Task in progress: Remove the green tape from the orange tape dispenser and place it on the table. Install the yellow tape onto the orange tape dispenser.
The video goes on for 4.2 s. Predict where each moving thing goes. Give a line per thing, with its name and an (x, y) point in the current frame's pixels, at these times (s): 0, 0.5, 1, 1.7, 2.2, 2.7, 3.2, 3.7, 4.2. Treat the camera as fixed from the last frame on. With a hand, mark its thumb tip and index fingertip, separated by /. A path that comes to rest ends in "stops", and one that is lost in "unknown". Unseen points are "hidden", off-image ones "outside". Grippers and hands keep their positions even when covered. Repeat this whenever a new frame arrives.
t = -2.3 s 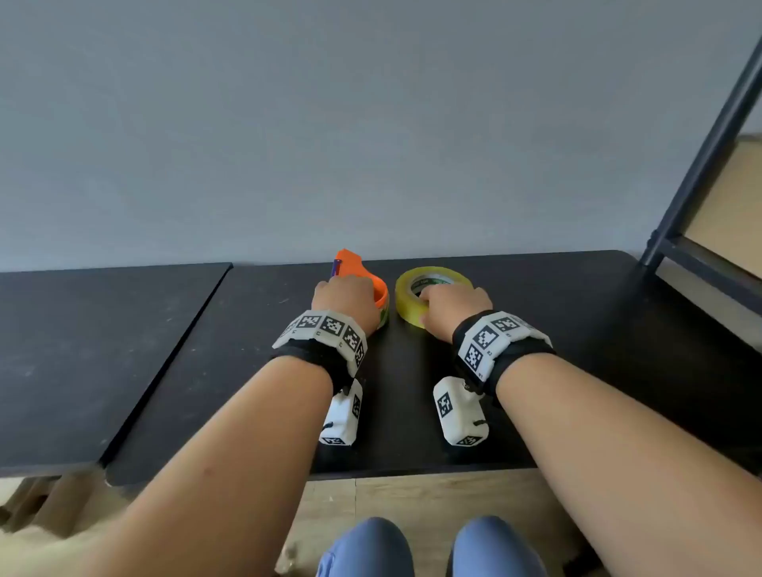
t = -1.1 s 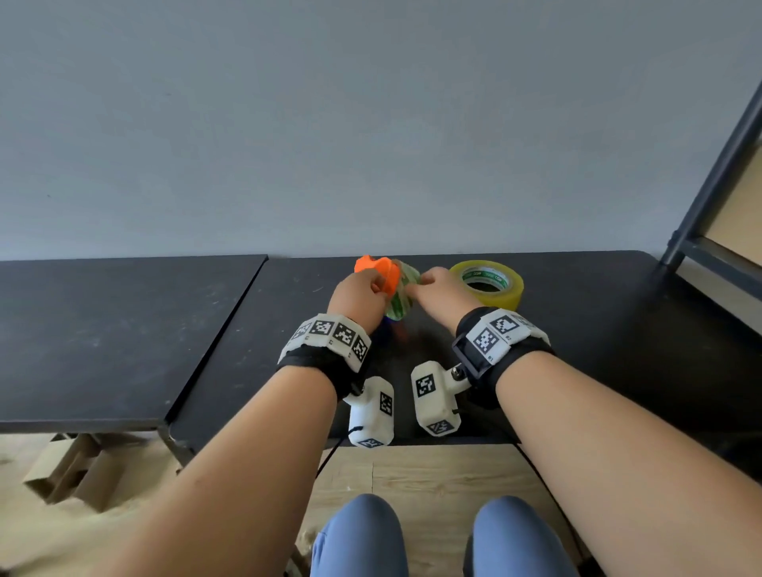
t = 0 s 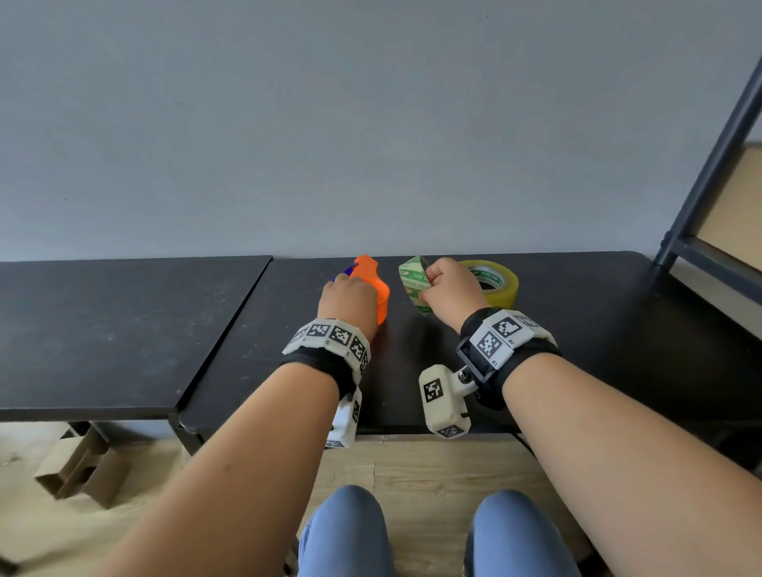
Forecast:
orange and blue tape dispenser: (370, 287) (355, 294) (355, 294) (361, 281) (392, 281) (393, 291) (388, 307) (405, 310) (396, 296)
green patterned tape roll: (417, 283) (480, 262) (556, 306) (574, 315) stops
left hand: (362, 305)/(371, 301) (427, 287)/(430, 278) (485, 295)/(491, 281) (379, 304)/(369, 291) (385, 271)/(395, 273) (363, 295)/(362, 289) (356, 299)/(358, 283) (388, 285)/(388, 271) (413, 283)/(414, 273)
right hand: (427, 292)/(424, 278) (497, 280)/(485, 262) (576, 308)/(557, 304) (476, 304)/(464, 308) (429, 302)/(436, 316) (406, 313)/(414, 320) (421, 298)/(419, 282) (457, 288)/(452, 279) (472, 303)/(471, 299)

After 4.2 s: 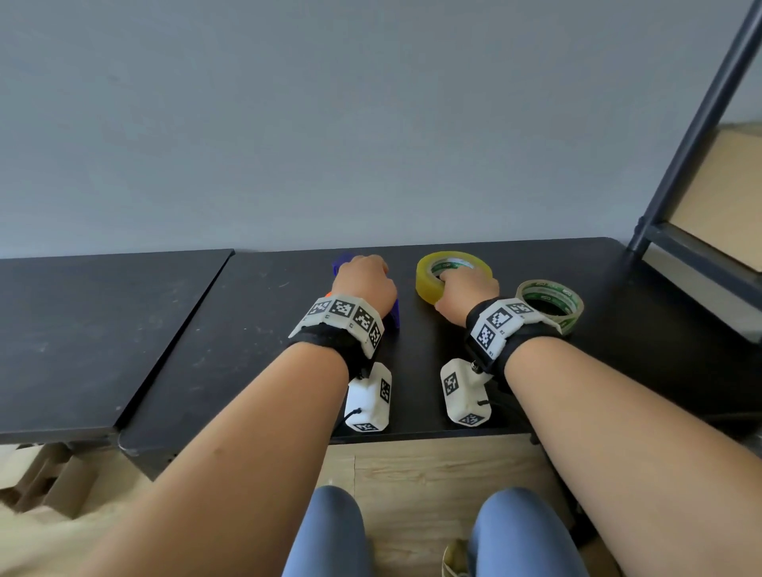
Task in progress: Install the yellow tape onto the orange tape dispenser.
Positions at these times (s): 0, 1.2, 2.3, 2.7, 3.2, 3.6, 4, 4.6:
orange and blue tape dispenser: (363, 293) (352, 309) (352, 309) (352, 309) (352, 309) (356, 297) (359, 299) (386, 284)
yellow tape roll: (452, 276) (357, 247) (328, 269) (341, 287) (353, 303) (358, 314) (359, 315) (375, 290)
left hand: (381, 279)/(382, 266) (346, 243)/(332, 276) (294, 250)/(289, 260) (310, 271)/(296, 288) (320, 285)/(310, 297) (317, 289)/(311, 309) (333, 291)/(327, 324) (351, 263)/(355, 249)
right hand: (444, 297)/(444, 292) (356, 275)/(355, 283) (353, 233)/(345, 257) (357, 269)/(363, 280) (369, 279)/(380, 284) (380, 284)/(381, 275) (368, 298)/(391, 282) (400, 298)/(401, 306)

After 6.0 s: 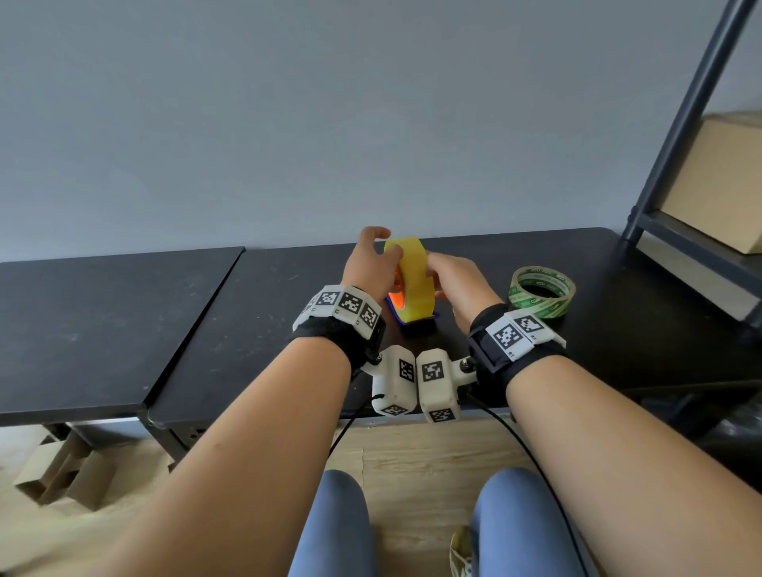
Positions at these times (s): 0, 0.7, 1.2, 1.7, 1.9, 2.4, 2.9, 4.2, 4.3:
left hand: (392, 246)/(390, 233) (402, 255)/(390, 228) (397, 256)/(395, 234) (403, 265)/(391, 231) (401, 254)/(400, 231) (402, 269)/(394, 232) (403, 255)/(396, 231) (397, 246)/(396, 230) (398, 251)/(394, 229)
right hand: (427, 275)/(416, 277) (425, 268)/(421, 276) (417, 272)/(413, 278) (419, 280)/(414, 282) (420, 285)/(419, 284) (415, 277)/(409, 281) (421, 290)/(411, 291) (417, 292)/(412, 292) (416, 291)/(405, 288)

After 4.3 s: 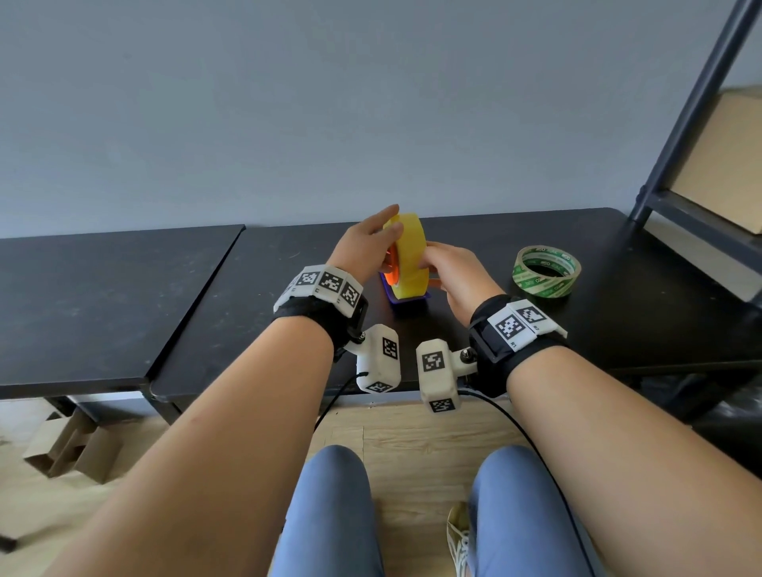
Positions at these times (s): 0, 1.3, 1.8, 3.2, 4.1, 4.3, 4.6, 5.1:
left hand: (401, 227)/(397, 205) (406, 241)/(384, 206) (396, 228)/(382, 208) (398, 226)/(379, 204) (397, 225)/(381, 207) (395, 226)/(379, 207) (396, 240)/(376, 213) (396, 233)/(377, 211)

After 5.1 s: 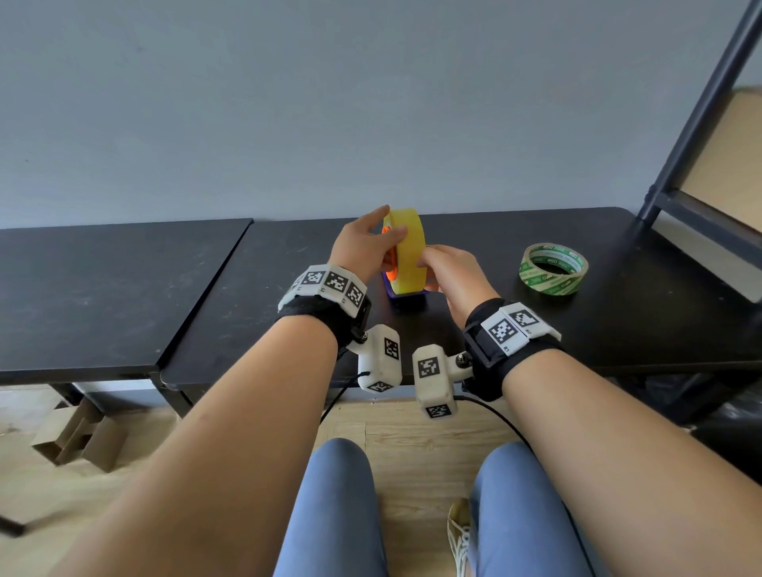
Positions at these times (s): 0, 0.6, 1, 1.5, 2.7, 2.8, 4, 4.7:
left hand: (404, 228)/(385, 206) (401, 221)/(385, 207) (402, 216)/(387, 206) (400, 231)/(387, 218) (400, 221)/(391, 219) (399, 220)/(390, 218) (399, 223)/(401, 235) (388, 219)/(362, 217)
right hand: (418, 263)/(405, 255) (414, 252)/(409, 256) (416, 271)/(403, 258) (414, 254)/(411, 255) (408, 256)/(408, 246) (408, 255)/(408, 246) (415, 240)/(412, 237) (415, 245)/(413, 240)

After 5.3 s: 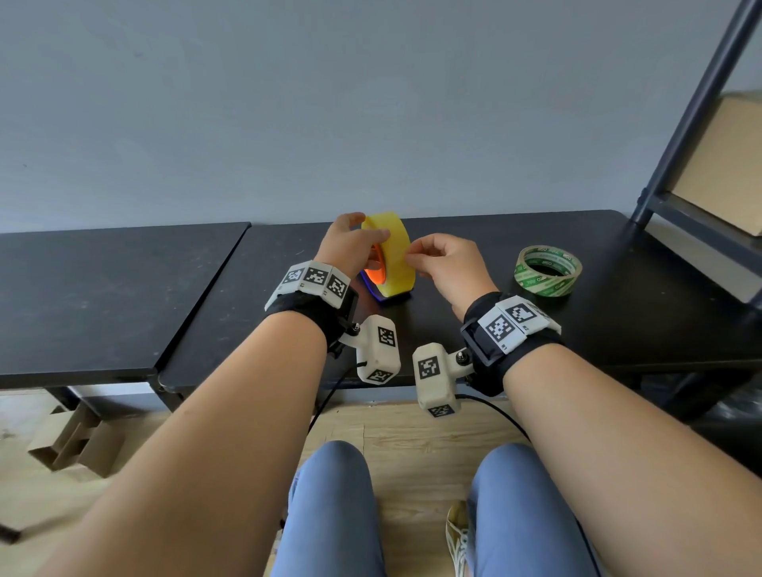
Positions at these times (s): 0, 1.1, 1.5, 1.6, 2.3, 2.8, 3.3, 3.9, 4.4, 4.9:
orange and blue tape dispenser: (380, 268) (379, 271) (392, 271) (391, 271) (389, 275) (389, 277) (398, 254) (395, 262) stops
yellow tape roll: (389, 255) (386, 257) (384, 263) (379, 265) (376, 268) (379, 271) (386, 254) (383, 266) stops
left hand: (385, 232)/(362, 218) (383, 270)/(373, 227) (379, 243)/(380, 248) (372, 230)/(380, 243) (392, 235)/(376, 247) (401, 226)/(385, 244) (397, 251)/(391, 250) (406, 233)/(390, 245) (395, 223)/(384, 247) (391, 228)/(382, 240)
right hand: (408, 256)/(404, 250) (397, 238)/(393, 239) (394, 222)/(390, 222) (390, 220)/(384, 219) (399, 224)/(396, 228) (413, 235)/(415, 249) (406, 206)/(407, 221) (426, 221)/(421, 237) (431, 221)/(419, 231) (436, 206)/(444, 239)

